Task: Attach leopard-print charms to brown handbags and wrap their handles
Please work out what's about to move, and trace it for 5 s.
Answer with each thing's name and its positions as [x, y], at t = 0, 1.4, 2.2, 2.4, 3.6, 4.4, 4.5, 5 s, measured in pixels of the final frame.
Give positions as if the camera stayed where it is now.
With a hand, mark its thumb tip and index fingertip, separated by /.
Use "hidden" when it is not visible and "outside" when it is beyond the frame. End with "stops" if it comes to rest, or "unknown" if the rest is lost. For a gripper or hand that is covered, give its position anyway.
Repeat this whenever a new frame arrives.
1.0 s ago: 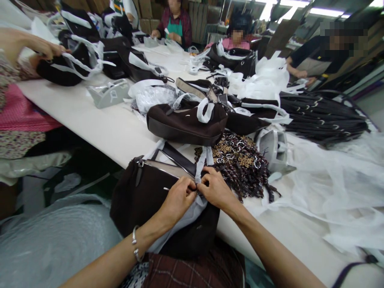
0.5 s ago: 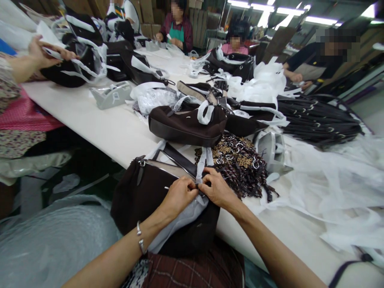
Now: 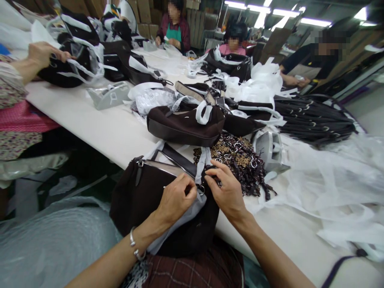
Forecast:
charm in white sleeve: [181, 221] [176, 226] [163, 237] [161, 238] [175, 227] [179, 223] [178, 224] [175, 223]
left hand: [192, 187]/[193, 192] [200, 198]/[206, 193] [193, 206]/[196, 208] [198, 200]/[197, 204] [194, 196]/[197, 192] [193, 194]/[188, 200] [194, 195]/[189, 195] [194, 200]/[194, 195]
right hand: [209, 176]/[206, 174] [207, 197]/[207, 199] [202, 194]/[198, 197] [204, 195]/[200, 199] [203, 192]/[200, 192] stops

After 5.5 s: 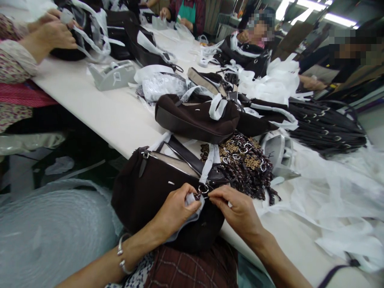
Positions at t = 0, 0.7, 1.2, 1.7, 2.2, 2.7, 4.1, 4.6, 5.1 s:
charm in white sleeve: [186, 220] [191, 202] [191, 201] [191, 200] [192, 199] [189, 201] [193, 200] stops
right hand: [214, 197]/[210, 198] [208, 201]/[206, 205] [208, 198]/[206, 205] [209, 198]/[209, 205] [206, 195]/[203, 199] [206, 197]/[203, 201] [205, 196]/[202, 200] [205, 195]/[202, 201] [205, 193]/[200, 196]

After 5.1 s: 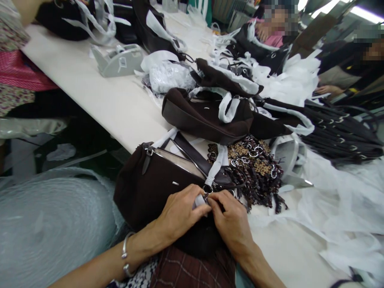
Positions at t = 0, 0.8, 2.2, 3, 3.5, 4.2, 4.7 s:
charm in white sleeve: [199, 202] [196, 213] [185, 213] [186, 216] [177, 220] [187, 220] [179, 217]
left hand: [206, 203]/[204, 199] [200, 186]/[203, 189] [213, 178]/[209, 174] [214, 188]/[207, 178] [183, 184]/[184, 181] [184, 210]/[191, 189] [145, 175]/[135, 156]
right hand: [213, 199]/[208, 201] [215, 193]/[218, 193] [216, 181]/[213, 182] [212, 189]/[210, 193] [207, 209]/[208, 196] [225, 196]/[222, 185] [217, 196]/[232, 171]

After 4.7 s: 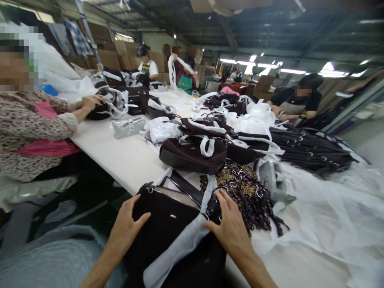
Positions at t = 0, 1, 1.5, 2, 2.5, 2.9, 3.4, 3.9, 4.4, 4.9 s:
brown handbag: [174, 236] [167, 229] [162, 149] [158, 83] [161, 106] stops
brown handbag: [193, 155] [193, 155] [193, 155] [193, 155] [195, 153] [199, 105] [186, 199] [184, 257] [184, 261] [177, 253]
charm in white sleeve: [178, 248] [188, 239] hidden hidden hidden hidden hidden hidden hidden hidden
left hand: [147, 210]/[139, 194] [125, 215]/[133, 204] unknown
right hand: [210, 220]/[217, 193] [227, 222]/[228, 219] [213, 233]/[198, 206] [214, 208]/[210, 206] [166, 216]/[163, 209] [202, 180]/[200, 179] [214, 177]/[213, 173] [220, 173]/[217, 174] [183, 221]/[181, 213] [177, 167]/[172, 165]

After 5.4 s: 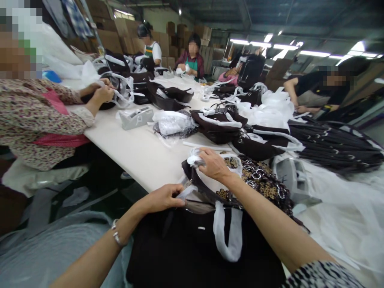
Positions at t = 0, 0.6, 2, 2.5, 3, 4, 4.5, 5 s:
brown handbag: [201, 244] [205, 253] [229, 248] [226, 258] [194, 243] [193, 247] stops
small clear plastic packet: hidden hidden hidden hidden hidden [287, 251] [302, 260] [312, 264]
left hand: [186, 205]/[185, 202] [196, 231]/[199, 228] [183, 162]/[187, 181] [209, 147]/[205, 159] [192, 156]/[189, 156] unknown
right hand: [201, 165]/[198, 158] [206, 170]/[206, 161] unknown

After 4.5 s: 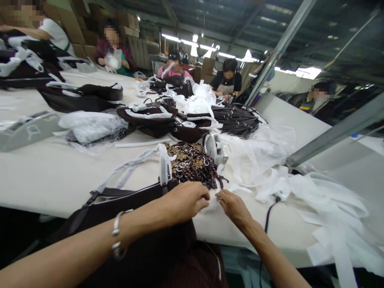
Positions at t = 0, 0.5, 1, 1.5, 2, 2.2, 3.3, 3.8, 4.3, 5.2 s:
leopard-print charm: hidden hidden hidden hidden [188, 174] [185, 170] [147, 221] [148, 222] [150, 220] [124, 221]
thin fastening string: hidden [221, 196] [174, 154] [105, 206] [69, 201] [62, 201] [118, 198] [120, 202] [125, 199] [115, 190]
small clear plastic packet: [213, 202] [222, 201] [228, 198] hidden hidden hidden hidden hidden hidden hidden
left hand: [206, 202]/[209, 201] [223, 197]/[218, 199] [183, 160]/[173, 166] [109, 209]/[92, 225] [79, 208]/[64, 224] [77, 208]/[61, 229] [110, 197]/[119, 201] [114, 199]/[120, 207] [122, 198]/[129, 211] [115, 198]/[111, 211]
right hand: [222, 199]/[216, 199] [226, 199]/[222, 201] [239, 198]/[232, 190] [185, 167]/[182, 166] [184, 164]/[187, 166] [189, 156]/[194, 161] [127, 199]/[129, 207] [124, 199]/[130, 207] [130, 196]/[137, 201] [127, 178]/[121, 173]

